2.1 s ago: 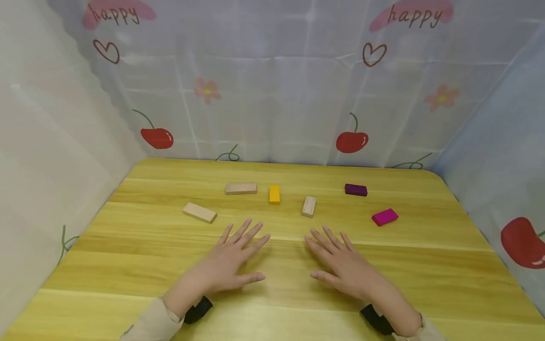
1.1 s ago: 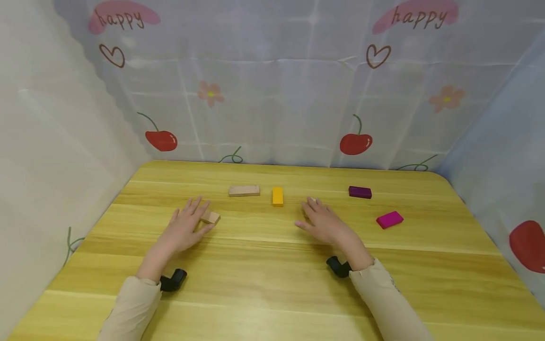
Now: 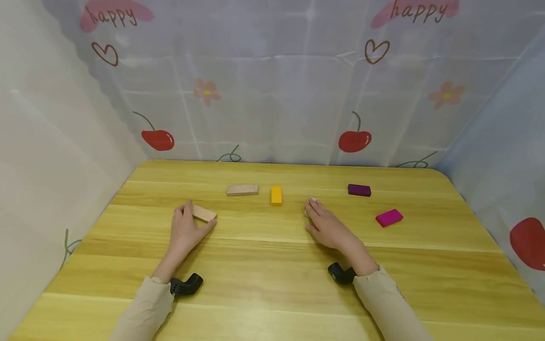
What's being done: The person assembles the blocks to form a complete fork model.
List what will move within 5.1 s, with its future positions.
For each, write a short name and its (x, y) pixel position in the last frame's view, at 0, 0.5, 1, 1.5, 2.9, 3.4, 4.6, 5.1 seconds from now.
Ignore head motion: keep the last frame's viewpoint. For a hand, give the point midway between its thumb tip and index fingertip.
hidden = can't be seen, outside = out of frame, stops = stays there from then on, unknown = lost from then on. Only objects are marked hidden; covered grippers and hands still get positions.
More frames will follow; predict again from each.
long plain wooden block: (202, 213) (204, 214) (222, 213) (260, 231) (287, 248) stops
left hand: (204, 210) (207, 210) (227, 211) (264, 228) (290, 246) (290, 246) (248, 185) (237, 187)

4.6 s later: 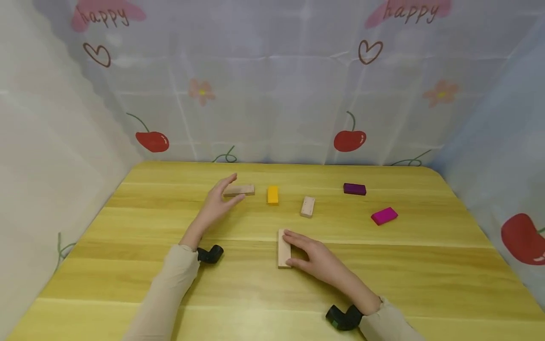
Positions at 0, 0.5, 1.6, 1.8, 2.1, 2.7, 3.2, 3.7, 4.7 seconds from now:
long plain wooden block: (239, 190) (239, 190) (239, 192) (239, 192) (242, 190) (274, 201) (286, 219) (286, 222) (285, 224)
left hand: (244, 185) (233, 188) (232, 193) (232, 192) (235, 190) (264, 200) (278, 215) (277, 221) (276, 223)

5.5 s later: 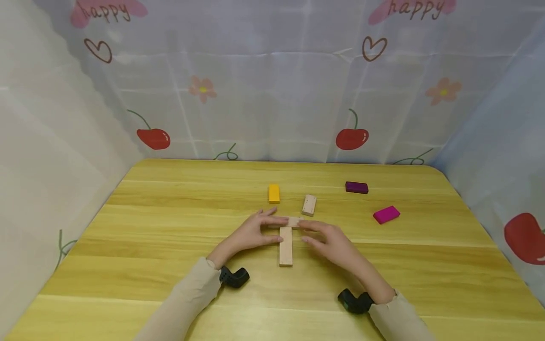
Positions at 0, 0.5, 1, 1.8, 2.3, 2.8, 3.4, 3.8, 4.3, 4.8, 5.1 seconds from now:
short plain wooden block: (309, 205) (309, 205) (309, 205) (308, 218) (295, 262) (291, 278) (289, 281) stops
right hand: (302, 230) (317, 201) (314, 204) (311, 219) (297, 261) (292, 278) (291, 284) (288, 281) (289, 280) (290, 276) (316, 245)

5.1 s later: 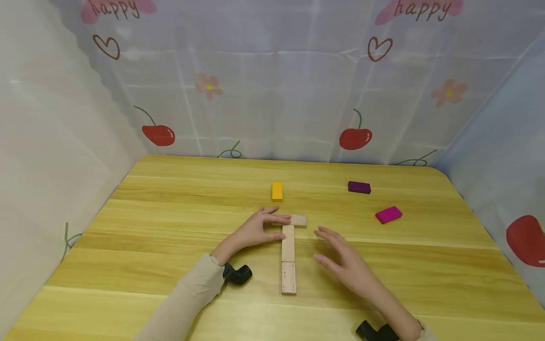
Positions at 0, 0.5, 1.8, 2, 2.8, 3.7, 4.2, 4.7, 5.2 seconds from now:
magenta block: (389, 215) (389, 215) (387, 213) (388, 212) (323, 201) (310, 205) stops
right hand: (318, 242) (396, 203) (390, 213) (390, 211) (327, 201) (315, 202) (313, 202) (312, 201) (333, 188)

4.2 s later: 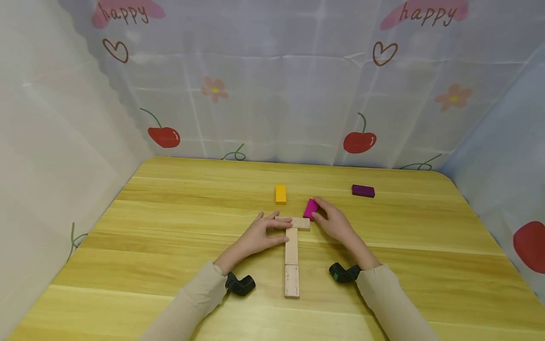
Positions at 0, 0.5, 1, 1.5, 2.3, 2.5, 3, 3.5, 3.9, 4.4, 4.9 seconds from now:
dark purple block: (363, 190) (363, 190) (363, 190) (363, 190) (361, 189) (358, 188) (348, 185) (323, 184) (300, 195) (295, 201) (293, 205)
right hand: (316, 205) (316, 205) (337, 191) (369, 189) (365, 188) (363, 186) (352, 183) (326, 183) (302, 195) (296, 201) (295, 201)

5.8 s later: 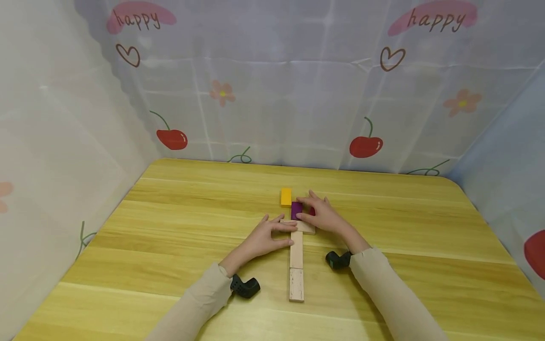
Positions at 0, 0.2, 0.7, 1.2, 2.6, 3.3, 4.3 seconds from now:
yellow block: (286, 197) (286, 197) (286, 197) (286, 197) (286, 198) (279, 203) (278, 208)
left hand: (298, 236) (298, 236) (298, 236) (297, 234) (288, 198) (281, 203) (279, 210)
right hand: (300, 207) (306, 208) (303, 243) (301, 250) unknown

